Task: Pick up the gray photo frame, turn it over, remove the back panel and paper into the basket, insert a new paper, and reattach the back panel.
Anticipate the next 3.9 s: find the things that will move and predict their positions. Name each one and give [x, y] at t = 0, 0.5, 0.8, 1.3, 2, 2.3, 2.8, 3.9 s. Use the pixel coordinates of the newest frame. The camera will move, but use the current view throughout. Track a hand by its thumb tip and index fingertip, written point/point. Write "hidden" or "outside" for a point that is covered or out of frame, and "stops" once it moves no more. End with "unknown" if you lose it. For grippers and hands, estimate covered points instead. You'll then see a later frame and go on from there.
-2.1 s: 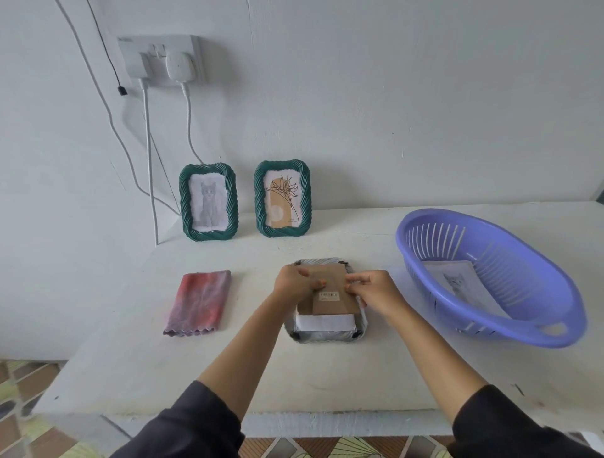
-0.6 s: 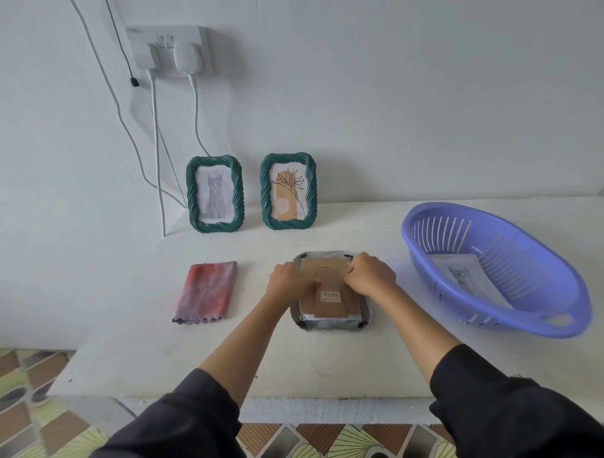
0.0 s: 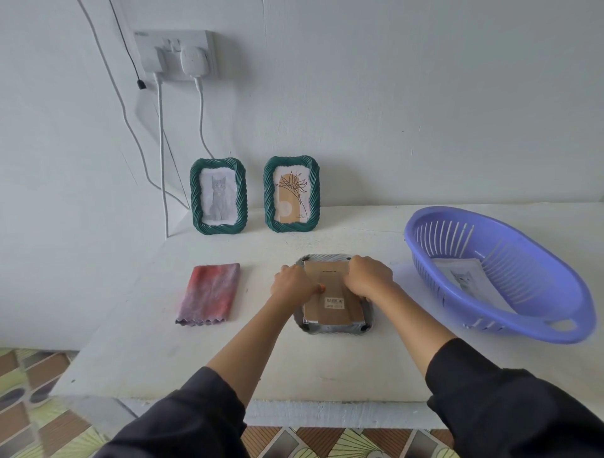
left hand: [322, 285]/[299, 280] [310, 293]/[295, 296] [306, 311]/[300, 307] [304, 310]/[304, 302] [311, 321]/[308, 322] [306, 322]/[305, 321] [300, 261]/[299, 258] [307, 262]/[307, 259]
right hand: [357, 273]/[357, 280] [365, 291]/[370, 290] [359, 310]/[363, 307] [357, 312]/[358, 308] [353, 314]/[355, 314] [355, 313]/[359, 313] [354, 265]/[351, 257] [358, 265]/[348, 269]

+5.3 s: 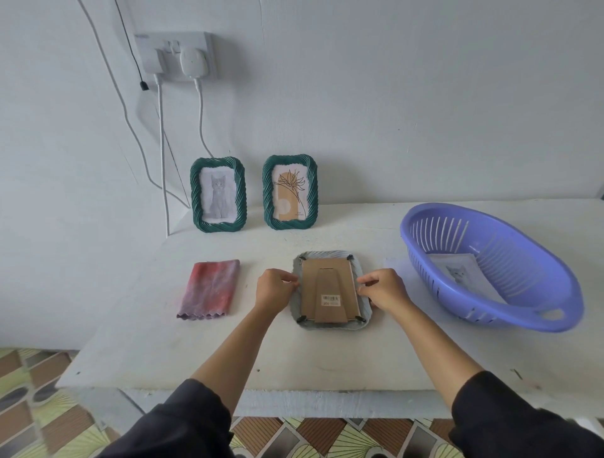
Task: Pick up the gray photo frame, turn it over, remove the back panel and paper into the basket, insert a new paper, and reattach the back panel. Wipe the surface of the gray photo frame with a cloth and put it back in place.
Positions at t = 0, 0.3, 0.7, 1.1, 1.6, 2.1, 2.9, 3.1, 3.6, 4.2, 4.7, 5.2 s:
gray photo frame: [329, 290] [345, 275] [310, 270] [306, 288] stops
brown cardboard back panel: [329, 290] [344, 273] [305, 276] hidden hidden hidden hidden hidden hidden hidden hidden hidden
pink and purple cloth: [210, 289] [210, 289] [210, 289] [210, 289] [210, 289] [211, 289] [333, 241] [310, 251] [326, 303] [336, 275] [331, 274] [328, 291]
left hand: [295, 281]/[295, 277] [300, 267]/[298, 263] [290, 221]/[304, 231] [280, 273]/[274, 262] [274, 266]/[267, 259] [229, 279]/[205, 273] [280, 242]/[279, 239] [282, 265]/[285, 255] stops
right hand: [360, 290]/[358, 280] [371, 257]/[373, 256] [296, 233]/[291, 227] [333, 278]/[334, 265] [337, 281]/[340, 264] [338, 281]/[341, 265] [333, 231]/[332, 219] [326, 255]/[305, 232] [334, 303]/[298, 298] [340, 268]/[313, 258] [331, 268]/[309, 263] [327, 285]/[298, 277]

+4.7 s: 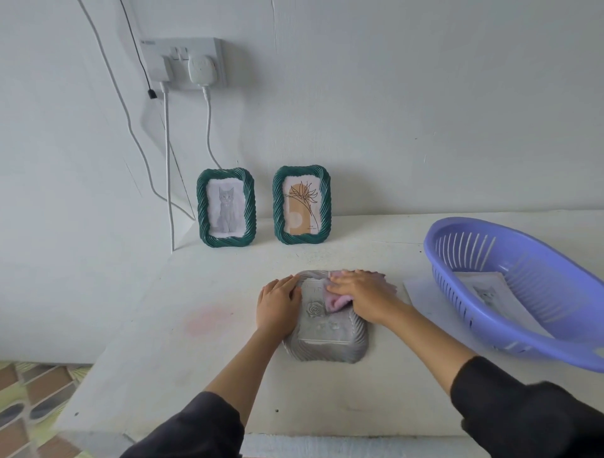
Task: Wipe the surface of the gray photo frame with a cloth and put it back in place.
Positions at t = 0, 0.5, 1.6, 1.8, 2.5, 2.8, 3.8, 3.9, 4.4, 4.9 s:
gray photo frame: [325, 315] [325, 315] [325, 315] [325, 315] [325, 315] [325, 315] [347, 254] [359, 229] [391, 188] [385, 201]
pink and purple cloth: [347, 294] [345, 312] [350, 278] [330, 285] [219, 313] [200, 313] stops
left hand: [296, 286]/[297, 272] [296, 286]/[296, 271] [318, 254]/[323, 268] [318, 261]/[329, 271] [213, 292]/[195, 288] [253, 282]/[239, 269] [318, 250]/[314, 239] [329, 229]/[324, 218] [367, 192]/[362, 184] [365, 206]/[359, 197]
right hand: [349, 288]/[325, 282] [346, 307]/[314, 298] [347, 271]/[344, 257] [332, 268]/[325, 269] [356, 301]/[365, 287] [355, 300]/[364, 289] [369, 253]/[365, 250] [378, 229]/[372, 224] [404, 188]/[398, 186] [398, 205]/[400, 201]

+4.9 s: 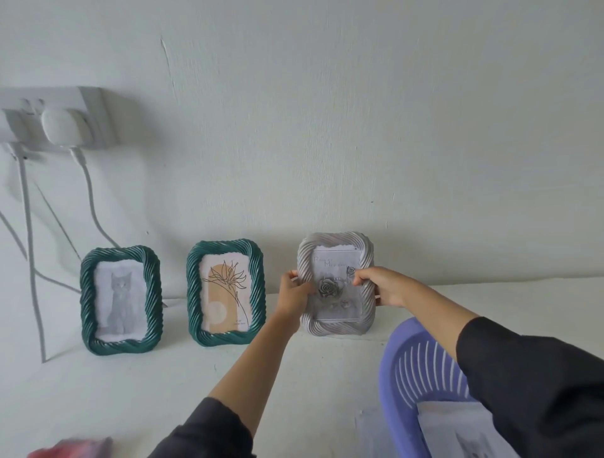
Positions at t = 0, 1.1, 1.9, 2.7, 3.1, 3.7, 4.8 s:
purple plastic basket: [462, 401] [462, 401] [462, 401] [462, 401] [479, 408] [473, 403] [469, 402]
loose white paper sheet: [377, 435] [377, 435] [377, 435] [377, 435] outside outside outside
left hand: [311, 289]/[304, 276] [302, 310]/[300, 293] [301, 311]/[290, 290] [341, 450]/outside outside outside [409, 433]/[386, 390]
right hand: [354, 287]/[354, 284] [368, 305]/[364, 294] [368, 302]/[381, 298] [378, 402]/[380, 371] outside/[383, 426] outside/[384, 415] outside/[526, 443]

